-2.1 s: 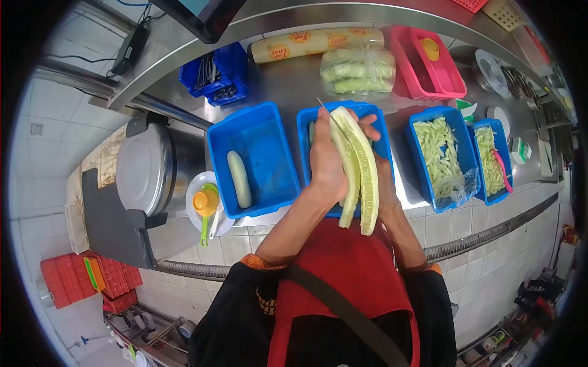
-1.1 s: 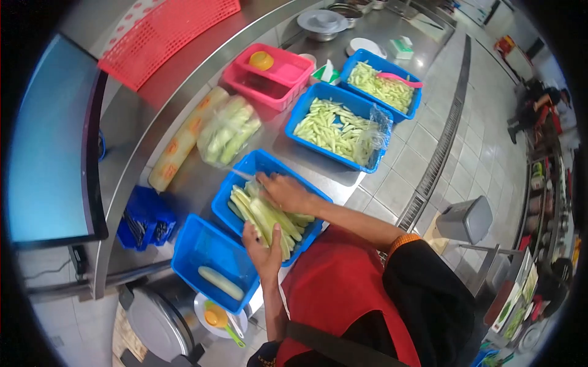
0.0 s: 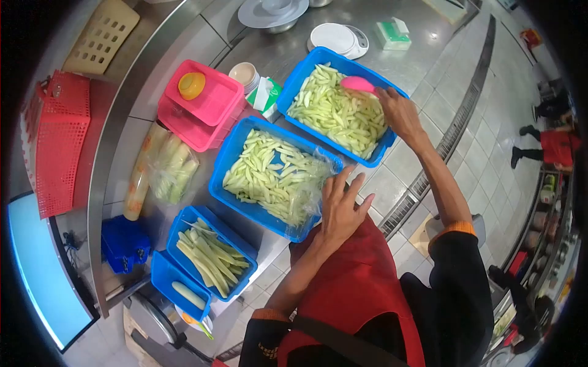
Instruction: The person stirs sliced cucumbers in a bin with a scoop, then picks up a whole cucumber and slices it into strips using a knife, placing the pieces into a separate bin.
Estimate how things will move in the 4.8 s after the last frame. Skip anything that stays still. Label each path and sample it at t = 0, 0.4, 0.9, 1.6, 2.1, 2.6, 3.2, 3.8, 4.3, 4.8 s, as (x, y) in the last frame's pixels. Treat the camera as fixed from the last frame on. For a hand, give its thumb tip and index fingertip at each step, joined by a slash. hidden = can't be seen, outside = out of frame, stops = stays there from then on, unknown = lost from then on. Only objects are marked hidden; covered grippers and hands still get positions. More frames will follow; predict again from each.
pink plastic scoop: (361, 86) (360, 111) (338, 105) (326, 75) (373, 96) (342, 95) (357, 134) (364, 110) (387, 88) (362, 129)
left hand: (368, 195)/(361, 176) (372, 169)/(369, 159) (372, 171)/(369, 160) (370, 170)/(368, 158) stops
right hand: (382, 102)/(379, 90) (378, 136)/(376, 122) (361, 118)/(350, 103) (349, 83)/(341, 74) (415, 112)/(395, 95) (365, 103)/(357, 95) (383, 145)/(373, 134) (389, 124)/(387, 122) (402, 103)/(405, 106) (382, 141)/(385, 141)

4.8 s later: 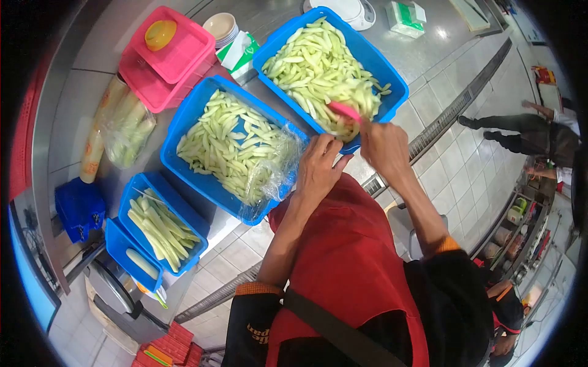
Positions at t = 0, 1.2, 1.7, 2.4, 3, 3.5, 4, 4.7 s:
pink plastic scoop: (345, 111) (317, 31) (290, 78) (337, 68) (321, 54) (317, 44) (347, 50) (383, 58)
blue bin of sliced cucumbers: (329, 79) (324, 82) (325, 82) (329, 81) (327, 81) (326, 79) (337, 72) (343, 76)
left hand: (349, 157)/(341, 145) (347, 160)/(338, 149) (347, 158)/(339, 147) (348, 159)/(342, 149) (346, 158)/(341, 148) (351, 157)/(344, 149) (385, 141)/(384, 131) (283, 66)/(270, 59)
right hand: (366, 131)/(369, 131) (343, 31)/(345, 31) (319, 84)/(309, 79) (353, 78)/(354, 75) (334, 66)/(338, 60) (337, 58)/(335, 51) (362, 67)/(363, 65) (392, 75)/(396, 78)

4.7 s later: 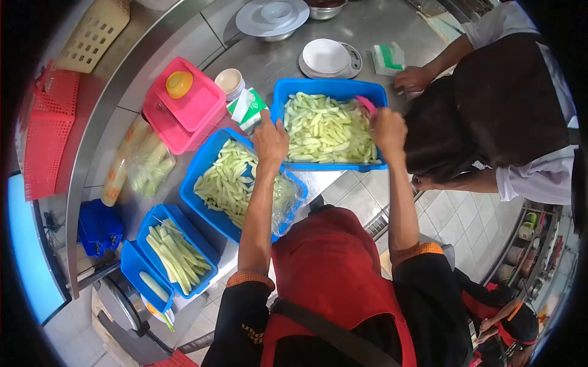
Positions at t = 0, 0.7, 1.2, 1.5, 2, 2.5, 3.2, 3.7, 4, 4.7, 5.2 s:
pink plastic scoop: (366, 105) (372, 96) (378, 114) (359, 122) (418, 98) (443, 80) (464, 111) (447, 105) (444, 109) (434, 107) (430, 117)
blue bin of sliced cucumbers: (331, 126) (334, 127) (342, 130) (345, 128) (348, 128) (369, 124) (369, 119) (362, 126) (361, 125) (352, 131) (344, 126)
left hand: (281, 120)/(270, 115) (298, 141)/(285, 137) (319, 153)/(314, 157) (307, 158)/(310, 159) (310, 164)/(314, 162) (302, 133)/(311, 139) (292, 100)/(299, 120) (288, 98)/(293, 118) (287, 106)/(295, 124) (282, 112)/(291, 128) (270, 120)/(275, 137)
right hand: (374, 119)/(378, 121) (374, 115)/(377, 115) (386, 127)/(387, 126) (372, 145)/(373, 140) (414, 123)/(423, 137) (421, 113)/(432, 128) (432, 129)/(437, 150) (423, 127)/(428, 146) (419, 130)/(424, 150) (411, 131)/(418, 150) (406, 132)/(411, 153)

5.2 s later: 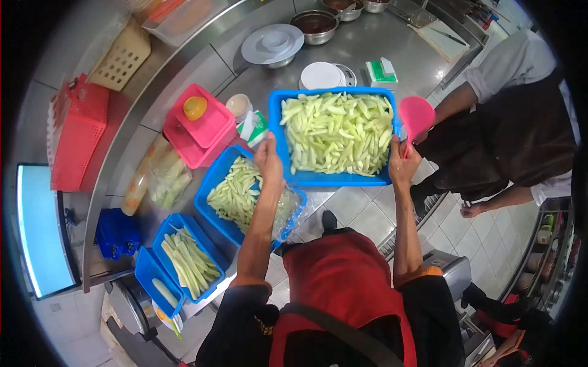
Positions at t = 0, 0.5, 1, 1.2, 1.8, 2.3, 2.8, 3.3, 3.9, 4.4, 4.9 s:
pink plastic scoop: (415, 119) (411, 112) (416, 124) (411, 110) (406, 101) (407, 116) (402, 105) (411, 117) (369, 146) (343, 133) (343, 133)
blue bin of sliced cucumbers: (334, 137) (336, 140) (335, 136) (336, 138) (337, 131) (334, 127) (330, 134) (330, 130) (319, 141) stops
left hand: (270, 135)/(276, 151) (273, 130)/(279, 146) (271, 136)/(277, 153) (274, 129)/(277, 147) (277, 122)/(281, 138) (271, 122)/(274, 142) (271, 123)/(275, 138) (269, 125)/(269, 144) (294, 84)/(284, 85) (183, 248)/(188, 248) (176, 293)/(177, 295)
right hand: (394, 136)/(401, 156) (393, 141)/(400, 160) (395, 141)/(401, 161) (395, 134)/(401, 154) (395, 125)/(402, 143) (393, 129)/(394, 144) (388, 129)/(391, 140) (388, 133)/(390, 148) (348, 168)/(351, 185) (352, 118)/(362, 104) (296, 256)/(303, 248)

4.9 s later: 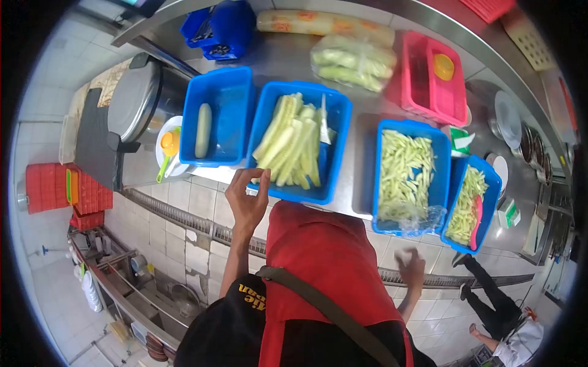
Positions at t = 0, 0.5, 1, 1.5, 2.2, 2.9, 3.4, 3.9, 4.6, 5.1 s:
small kitchen knife: (324, 122) (325, 125) (332, 152) (306, 160) (251, 124) (241, 127) (239, 134) (253, 140) (270, 91) (272, 82)
peeled cucumber: (203, 130) (204, 123) (214, 121) (213, 108) (254, 76) (232, 87) (225, 91) (241, 106) (270, 143) (277, 125)
left hand: (267, 171)/(262, 172) (205, 124)/(198, 118) (217, 126)/(204, 112) (194, 93)/(207, 80) (225, 48)/(253, 45) (195, 59)/(227, 47) (185, 65)/(219, 50) (208, 52)/(231, 44) (237, 86)/(267, 84) (266, 144)/(267, 102)
right hand: (402, 256)/(404, 253) (320, 155)/(320, 140) (321, 173)/(335, 160) (314, 187)/(314, 172) (236, 152)/(241, 147) (229, 150)/(234, 132) (229, 154)/(234, 141) (239, 154)/(244, 144) (255, 157)/(259, 141) (274, 137)/(287, 110)

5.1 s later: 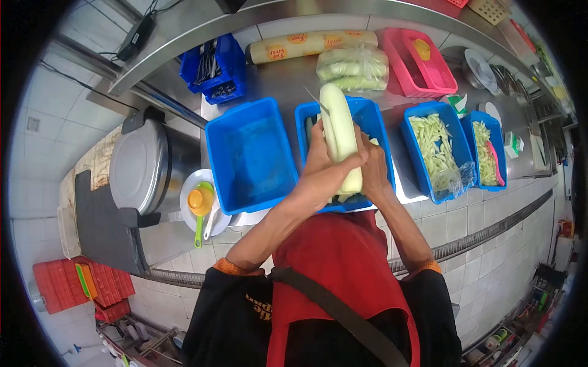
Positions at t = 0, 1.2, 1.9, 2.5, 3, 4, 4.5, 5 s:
small kitchen knife: (316, 100) (333, 142) (351, 145) (354, 115) (352, 112) (363, 89) (340, 145) (331, 151)
peeled cucumber: (341, 138) (308, 92) (358, 129) (372, 170) (351, 164) (349, 147) (315, 101) (314, 114)
left hand: (363, 149)/(338, 114) (284, 80)/(321, 77) (310, 66)/(341, 51) (346, 111)/(371, 105) (364, 183)/(351, 163) (335, 107)/(359, 110) (284, 76)/(309, 71) (278, 82)/(308, 77)
right hand: (341, 150)/(348, 120) (335, 171)/(337, 149) (354, 176)/(361, 153) (355, 163)/(366, 138) (364, 141)/(365, 130) (353, 114)/(369, 98) (343, 171)/(347, 152) (338, 173)/(341, 157)

